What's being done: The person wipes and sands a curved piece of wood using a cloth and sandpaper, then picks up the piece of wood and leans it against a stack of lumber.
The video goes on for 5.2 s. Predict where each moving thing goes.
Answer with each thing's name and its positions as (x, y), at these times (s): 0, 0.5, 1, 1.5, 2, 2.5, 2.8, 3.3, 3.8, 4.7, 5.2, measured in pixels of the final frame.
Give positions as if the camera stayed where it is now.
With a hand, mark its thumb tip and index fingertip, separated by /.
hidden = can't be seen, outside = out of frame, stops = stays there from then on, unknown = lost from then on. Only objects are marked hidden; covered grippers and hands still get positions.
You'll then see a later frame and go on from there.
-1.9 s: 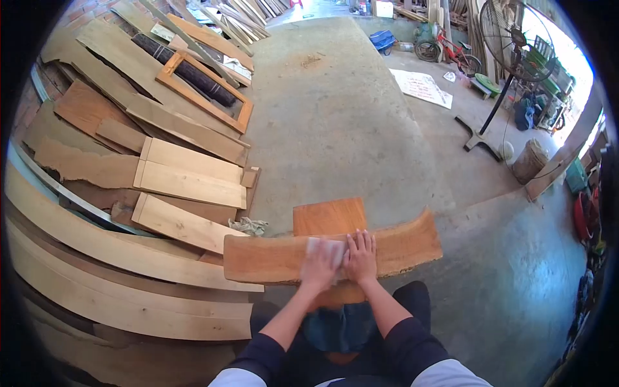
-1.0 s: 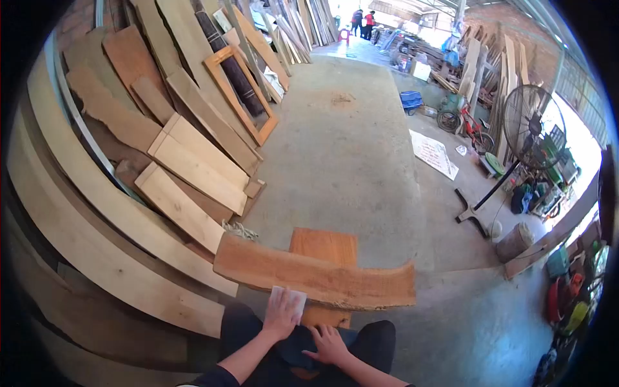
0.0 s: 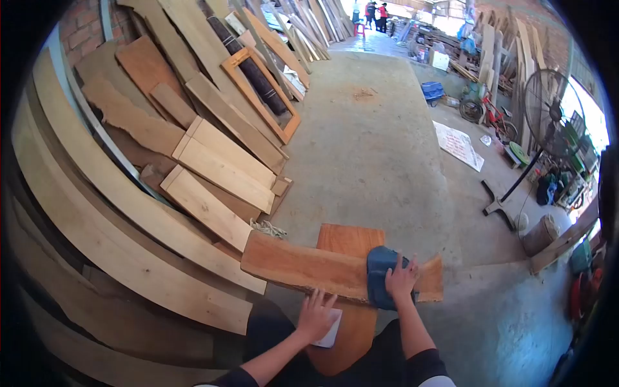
dark blue cloth: (387, 277) (388, 276) (396, 282) (417, 254) (362, 278) (448, 274) (357, 274) (386, 269) (454, 307) (400, 273) (271, 264)
left hand: (339, 314)/(334, 295) (346, 259)/(339, 247) (347, 261)/(340, 251) (347, 260)/(341, 253) (345, 258)/(341, 252) (351, 255)/(345, 249) (346, 257)/(342, 249) (343, 259)/(341, 251) (208, 332)/(208, 331) (245, 360)/(245, 363) (226, 378)/(227, 381)
right hand: (391, 268)/(402, 254) (396, 272)/(408, 261) (413, 282)/(417, 266) (408, 262)/(413, 258) (373, 274)/(376, 257) (455, 270)/(456, 266) (355, 269)/(350, 257) (374, 280)/(371, 272) (464, 303)/(467, 292) (418, 268)/(417, 256) (258, 277)/(252, 259)

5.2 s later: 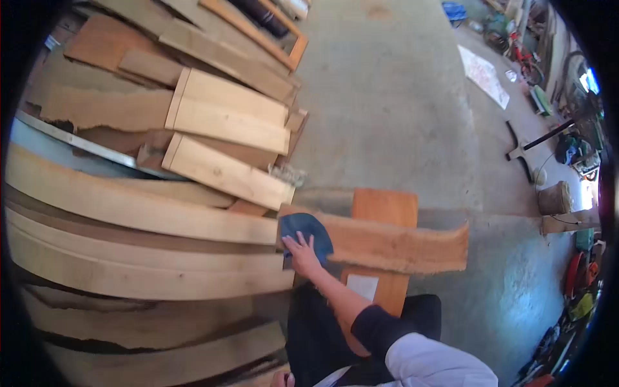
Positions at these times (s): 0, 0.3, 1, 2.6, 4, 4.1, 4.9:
short curved wooden plank: (372, 244) (372, 244) (372, 244) (372, 244) (372, 244) (372, 244) (360, 184)
dark blue cloth: (306, 237) (281, 243) (389, 275) hidden (494, 201) (463, 200) (435, 172)
left hand: (286, 366)/(286, 366) outside (315, 250)/(329, 260) unknown
right hand: (295, 257)/(286, 240) (301, 230)/(287, 215) (398, 273)/(395, 276) unknown

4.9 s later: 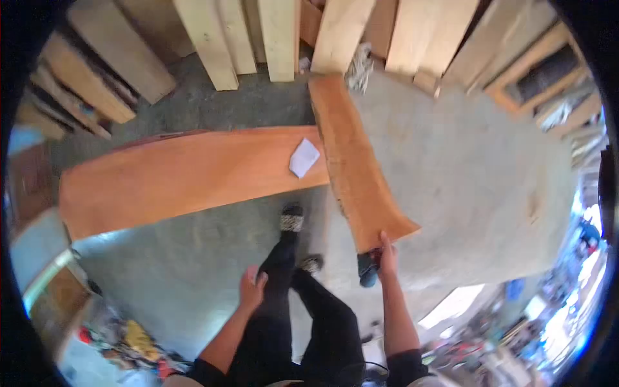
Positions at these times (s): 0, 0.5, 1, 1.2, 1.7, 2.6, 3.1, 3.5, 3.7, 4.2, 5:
short curved wooden plank: (354, 164) (304, 43) (317, 50) outside stops
large orange wooden slab: (193, 174) (187, 172) (205, 170) (221, 167) (256, 155) hidden hidden hidden hidden hidden hidden
sandpaper sheet: (304, 158) (304, 158) (304, 158) (304, 158) (358, 151) hidden hidden hidden hidden hidden hidden
dark blue cloth: (368, 268) (273, 34) (333, 36) (371, 153) (372, 192) (583, 118) hidden hidden hidden hidden hidden
left hand: (264, 276)/(254, 265) (195, 197)/(198, 191) (175, 195)/(181, 191) (170, 198)/(176, 192) (156, 214)/(166, 202) (491, 219)/(459, 191) (558, 239)/(561, 181) (414, 0)/(330, 5) unknown
right hand: (382, 231)/(374, 234) outside (303, 35)/(306, 22) (347, 157)/(352, 132) (357, 170)/(359, 148) unknown

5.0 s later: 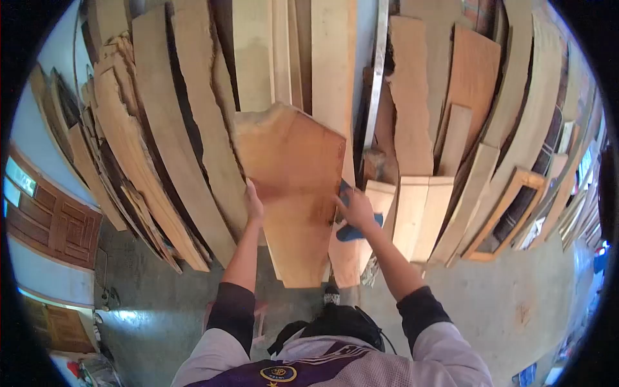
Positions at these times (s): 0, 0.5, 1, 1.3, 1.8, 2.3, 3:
sandpaper sheet: (344, 191) (318, 261) (281, 274) (287, 276) (235, 334) (271, 306) (286, 297)
dark blue cloth: (356, 229) (356, 278) (302, 251) (297, 264) (236, 324) (267, 292) (289, 288)
left hand: (254, 181)/(248, 179) (299, 257)/(293, 250) (281, 265)/(280, 245) (285, 276)/(282, 270) (237, 326)/(225, 321) (270, 304)/(259, 302) (288, 298)/(278, 296)
right hand: (333, 200)/(345, 197) (328, 262)/(320, 248) (288, 224)/(287, 225) (364, 268)/(363, 264) (364, 353)/(363, 354) (376, 351)/(377, 350) (396, 357)/(389, 364)

